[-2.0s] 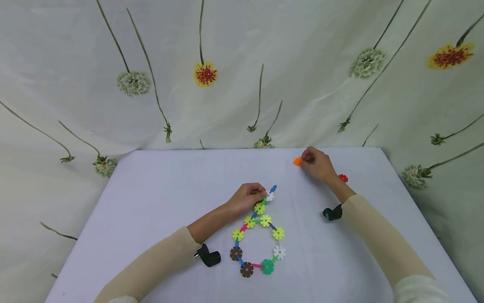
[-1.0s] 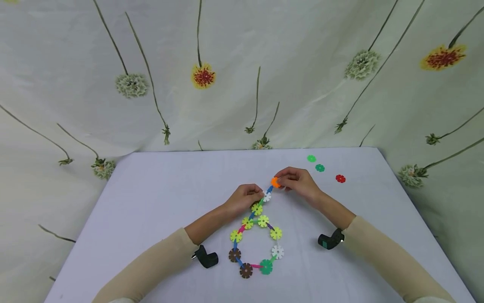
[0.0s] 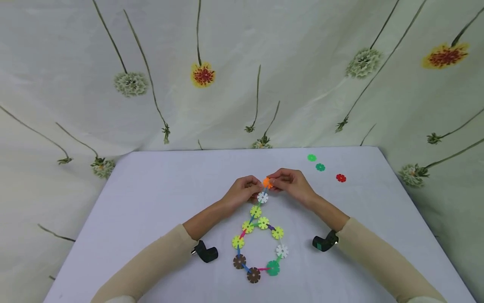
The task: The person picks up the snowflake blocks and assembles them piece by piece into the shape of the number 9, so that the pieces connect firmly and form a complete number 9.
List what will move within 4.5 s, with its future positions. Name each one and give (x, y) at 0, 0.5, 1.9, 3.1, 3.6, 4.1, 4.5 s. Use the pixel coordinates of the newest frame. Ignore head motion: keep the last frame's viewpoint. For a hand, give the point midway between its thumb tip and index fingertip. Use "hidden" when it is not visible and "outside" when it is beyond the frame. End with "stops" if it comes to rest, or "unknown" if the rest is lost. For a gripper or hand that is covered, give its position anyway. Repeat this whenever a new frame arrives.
teal snowflake block: (321, 167) (321, 167) (303, 170) (270, 186) stops
right hand: (260, 180) (272, 175) (297, 169) (265, 187) stops

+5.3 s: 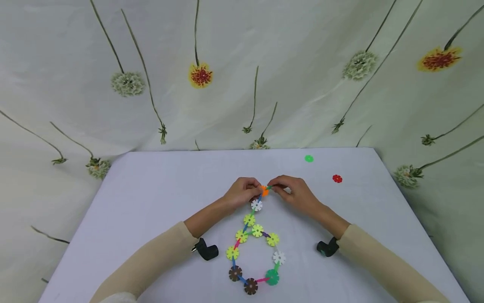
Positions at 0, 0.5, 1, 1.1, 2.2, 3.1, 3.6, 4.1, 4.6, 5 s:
light green snowflake block: (309, 158) (309, 158) (309, 158) (309, 158) (278, 179) (275, 186) stops
right hand: (262, 188) (274, 172) (299, 157) (300, 158) (271, 177) (268, 183) (268, 184) (266, 186) (267, 185) (291, 183)

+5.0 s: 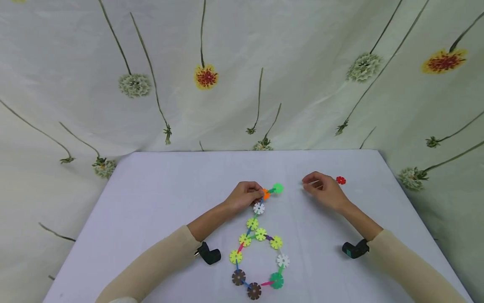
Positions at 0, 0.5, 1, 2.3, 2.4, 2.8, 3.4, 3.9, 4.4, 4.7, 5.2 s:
red snowflake block: (341, 180) (341, 180) (341, 180) (318, 184) (314, 185) (301, 188) (286, 187) (285, 189) (286, 189) (287, 187) (291, 186)
left hand: (255, 194) (255, 194) (255, 195) (255, 195) (255, 195) (255, 196) (255, 195) (255, 196) (255, 195) (255, 192) (232, 224)
right hand: (294, 184) (325, 181) (328, 181) (311, 182) (308, 183) (294, 185) (278, 186) (277, 188) (277, 190) (277, 187) (281, 187)

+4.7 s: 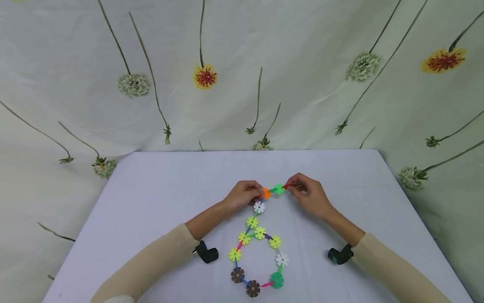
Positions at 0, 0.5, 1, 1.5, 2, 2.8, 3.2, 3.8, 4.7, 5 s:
multicolored snowflake block assembly: (259, 232) (262, 231) (265, 228) (267, 224) (261, 212) stops
orange snowflake block: (266, 194) (269, 193) (273, 191) (276, 190) (277, 186) (277, 185) (277, 185) (277, 185) (280, 185) (283, 187)
teal snowflake block: (272, 190) (276, 190) (281, 188) (285, 188) (284, 186) (285, 185) (285, 185) (285, 185) (288, 185) hidden
light green snowflake block: (279, 189) (283, 189) (288, 188) (291, 188) (290, 188) (291, 187) (291, 187) (291, 187) (294, 187) hidden
red snowflake block: (286, 187) (290, 186) (295, 185) (299, 186) (299, 188) (299, 187) (299, 187) (299, 187) (302, 187) (304, 194)
left hand: (255, 192) (231, 224) (234, 267) (237, 266) (234, 249) (235, 247) (235, 246) (233, 243) (231, 245) (227, 243)
right hand: (277, 187) (281, 187) (286, 186) (290, 187) (291, 188) (255, 253) (254, 251) (253, 249) (259, 207) (261, 192)

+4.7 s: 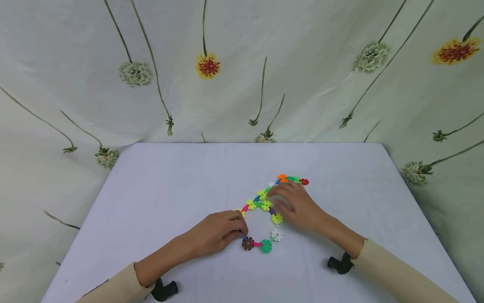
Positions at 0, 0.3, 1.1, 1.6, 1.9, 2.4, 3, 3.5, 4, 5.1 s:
multicolored snowflake block assembly: (265, 205) (264, 206) (263, 197) (266, 196) (267, 196) (272, 203) (273, 206) (268, 213) (260, 219) (264, 216)
orange snowflake block: (283, 178) (286, 180) (294, 186) (302, 191) (305, 199) (306, 225) (302, 233) (285, 250) (258, 264) (261, 260)
teal snowflake block: (290, 178) hidden hidden hidden hidden (306, 234) (298, 243) (278, 259) (248, 267) (251, 263)
light green snowflake block: (296, 180) hidden hidden (308, 210) (308, 219) (305, 240) (296, 249) (273, 265) (240, 270) (243, 266)
red snowflake block: (305, 181) (306, 187) (312, 208) (314, 218) (311, 229) (305, 252) (292, 259) (266, 272) (230, 273) (234, 269)
left hand: (233, 237) (229, 235) (218, 211) (222, 198) (223, 186) (232, 179) (234, 184) (234, 180) (243, 178) (243, 183)
right hand: (261, 200) (264, 186) (270, 188) (276, 191) (278, 197) (281, 209) (281, 216) (274, 231) (263, 246) (257, 180)

